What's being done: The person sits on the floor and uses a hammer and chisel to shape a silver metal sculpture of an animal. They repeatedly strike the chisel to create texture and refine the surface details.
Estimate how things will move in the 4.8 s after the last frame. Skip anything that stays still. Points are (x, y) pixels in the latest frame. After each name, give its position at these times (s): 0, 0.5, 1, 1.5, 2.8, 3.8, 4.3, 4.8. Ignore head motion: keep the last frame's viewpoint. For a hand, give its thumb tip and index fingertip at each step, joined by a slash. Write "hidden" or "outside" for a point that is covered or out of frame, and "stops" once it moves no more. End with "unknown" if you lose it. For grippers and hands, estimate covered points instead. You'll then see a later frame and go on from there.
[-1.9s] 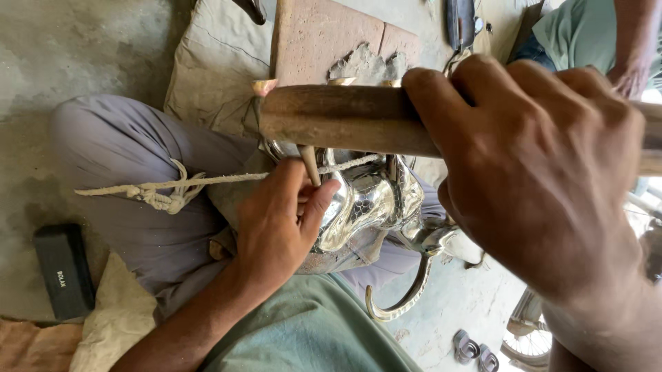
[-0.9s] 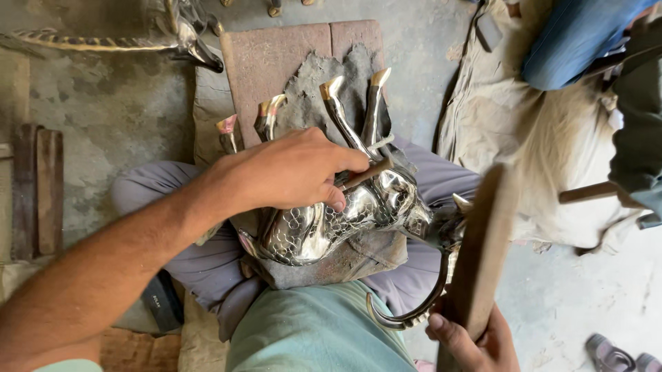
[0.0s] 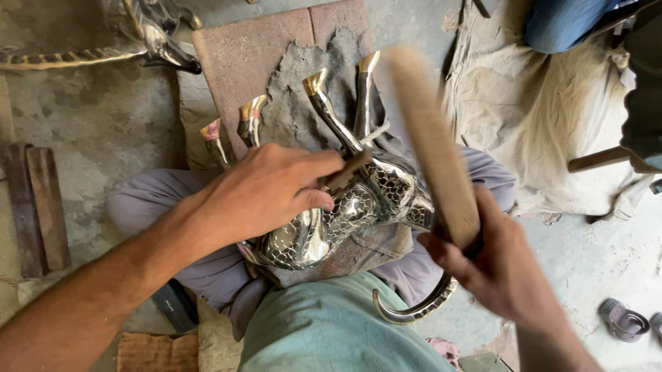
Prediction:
wooden mallet stick: (445, 176) (430, 265) (479, 196) (445, 122) (495, 187) (433, 122) (280, 56) (435, 117)
small chisel: (346, 172) (355, 212) (327, 154) (316, 150) (352, 186) (313, 149) (239, 166) (303, 156)
left hand: (331, 207)/(333, 180) (319, 197)/(359, 200) (323, 190)/(325, 146) (312, 174)/(314, 156) (310, 184)/(346, 174) (292, 163)/(307, 147) (271, 177)/(252, 185) (298, 181)/(295, 157)
right hand: (429, 244)/(439, 209) (402, 309)/(426, 286) (458, 261)/(493, 212) (459, 176)/(462, 128) (474, 237)/(497, 200) (478, 140)/(465, 108) (341, 52)/(287, 22) (481, 129)/(458, 93)

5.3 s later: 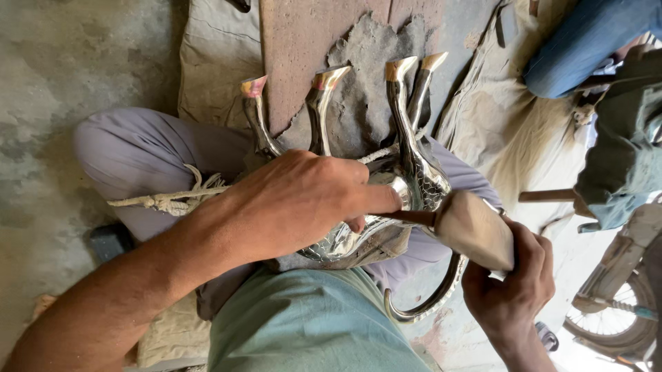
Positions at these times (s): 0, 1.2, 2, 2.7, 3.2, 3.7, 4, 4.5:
wooden mallet stick: (482, 236) (426, 70) (505, 86) (452, 264) (498, 238) (405, 160) (410, 171) (426, 90)
small chisel: (401, 216) (284, 150) (318, 152) (363, 211) (266, 173) (256, 205) (270, 199) (296, 188)
left hand: (357, 192)/(391, 196) (319, 169)/(296, 171) (340, 184)/(311, 179) (334, 219)/(363, 197) (304, 188)/(286, 175) (300, 206)/(273, 201) (299, 215)/(285, 203) (326, 207)/(309, 194)
right hand: (484, 244)/(517, 224) (445, 43)/(431, 39) (505, 123)/(521, 71) (458, 287)/(490, 253) (476, 257)/(515, 235) (454, 179)/(483, 117) (351, 162)/(355, 143) (508, 131)/(515, 62)

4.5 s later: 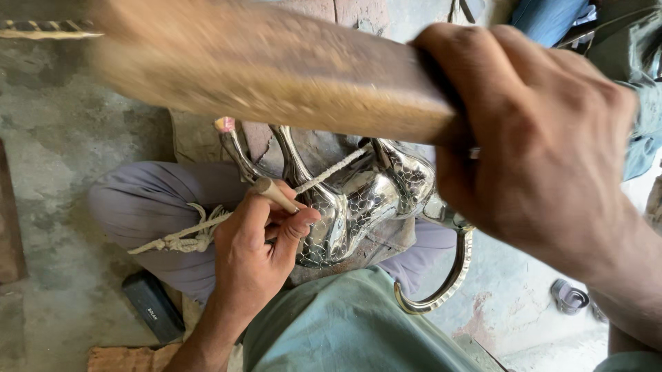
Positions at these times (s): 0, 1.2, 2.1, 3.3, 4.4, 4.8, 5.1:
wooden mallet stick: (362, 88) (430, 269) (493, 74) (385, 99) (459, 132) (508, 230) (459, 279)
small chisel: (281, 199) (375, 225) (282, 157) (264, 224) (334, 195) (380, 213) (391, 236)
left hand: (312, 211)/(295, 203) (337, 220)/(361, 219) (308, 187)/(289, 167) (305, 225)/(285, 226) (348, 226)/(333, 197) (343, 215)/(372, 203) (348, 231)/(381, 225)
right hand: (447, 106)/(427, 46) (429, 315)/(450, 274) (452, 169)/(480, 117) (450, 134)/(451, 87) (505, 162)/(488, 129) (485, 262)/(504, 233) (464, 306)/(490, 279)

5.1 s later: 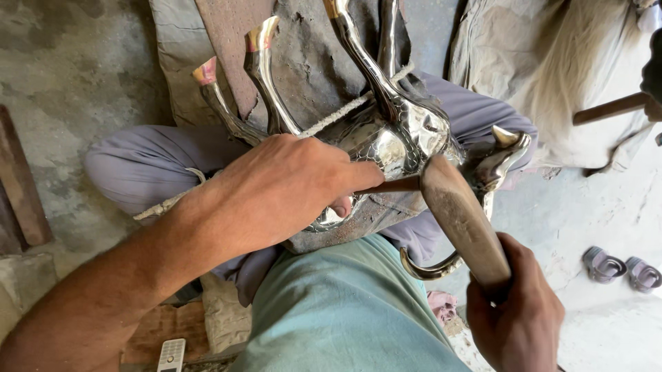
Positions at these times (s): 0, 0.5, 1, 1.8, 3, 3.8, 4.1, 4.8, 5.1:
wooden mallet stick: (474, 238) (512, 237) (510, 223) (469, 103) (456, 159) (506, 197) (497, 200) (471, 131) (461, 43)
small chisel: (389, 186) (386, 173) (395, 177) (289, 153) (373, 151) (380, 140) (402, 160) (373, 135) (339, 127)
left hand: (339, 181)/(378, 174) (355, 172)/(393, 161) (349, 173)/(391, 168) (331, 169)/(303, 160) (360, 182)/(363, 146) (367, 174)/(391, 136) (369, 162)/(403, 149) (359, 162)/(364, 137) (360, 157)/(331, 138)
right hand: (479, 267)/(510, 237) (462, 282)/(497, 259) (454, 262)/(496, 233) (442, 182)/(469, 137) (455, 210)/(478, 177) (449, 251)/(469, 227) (456, 247)/(478, 228) (476, 175)/(504, 138) (480, 110)/(492, 69)

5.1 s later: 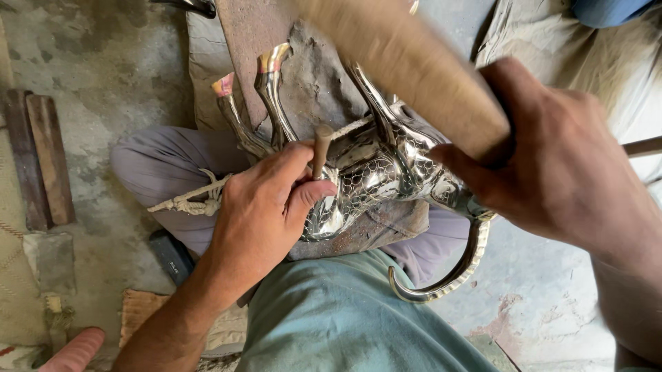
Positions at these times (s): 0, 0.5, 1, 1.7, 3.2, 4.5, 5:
wooden mallet stick: (440, 88) (405, 94) (404, 115) (553, 171) (480, 136) (438, 148) (481, 158)
small chisel: (320, 155) (284, 186) (292, 175) (389, 171) (362, 155) hidden (368, 152)
left hand: (337, 185)/(312, 164) (322, 190)/(298, 190) (331, 193)/(304, 188) (361, 190)/(372, 172) (361, 179)/(353, 155) (341, 186)/(325, 174) (367, 176)/(354, 161)
right hand: (455, 151)/(468, 114) (476, 142)/(464, 33) (510, 125)/(462, 71) (527, 226)/(555, 174) (518, 174)/(530, 124) (573, 146)/(530, 82) (530, 178)/(531, 135)

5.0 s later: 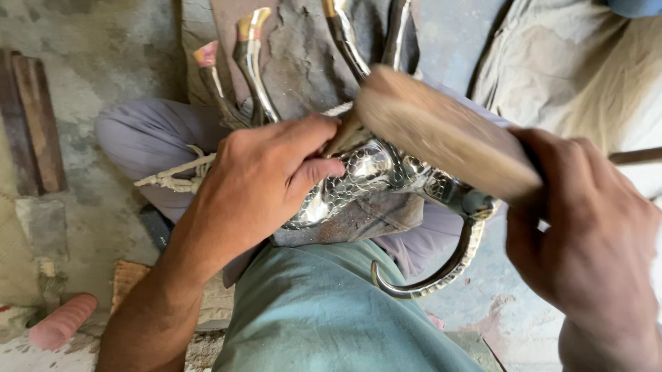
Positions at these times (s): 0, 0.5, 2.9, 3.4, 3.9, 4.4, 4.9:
wooden mallet stick: (471, 150) (574, 125) (532, 185) (535, 184) (539, 184) (589, 171) (425, 86)
small chisel: (343, 136) (362, 116) hidden hidden hidden (190, 144) (236, 170)
left hand: (340, 163)/(329, 146) (347, 160)/(356, 119) unknown
right hand: (522, 176)/(526, 127) (521, 184)/(571, 139) (496, 194)/(508, 179) (493, 194)/(510, 178) (500, 195)/(516, 178) (525, 197)/(556, 180) (500, 106)/(524, 41)

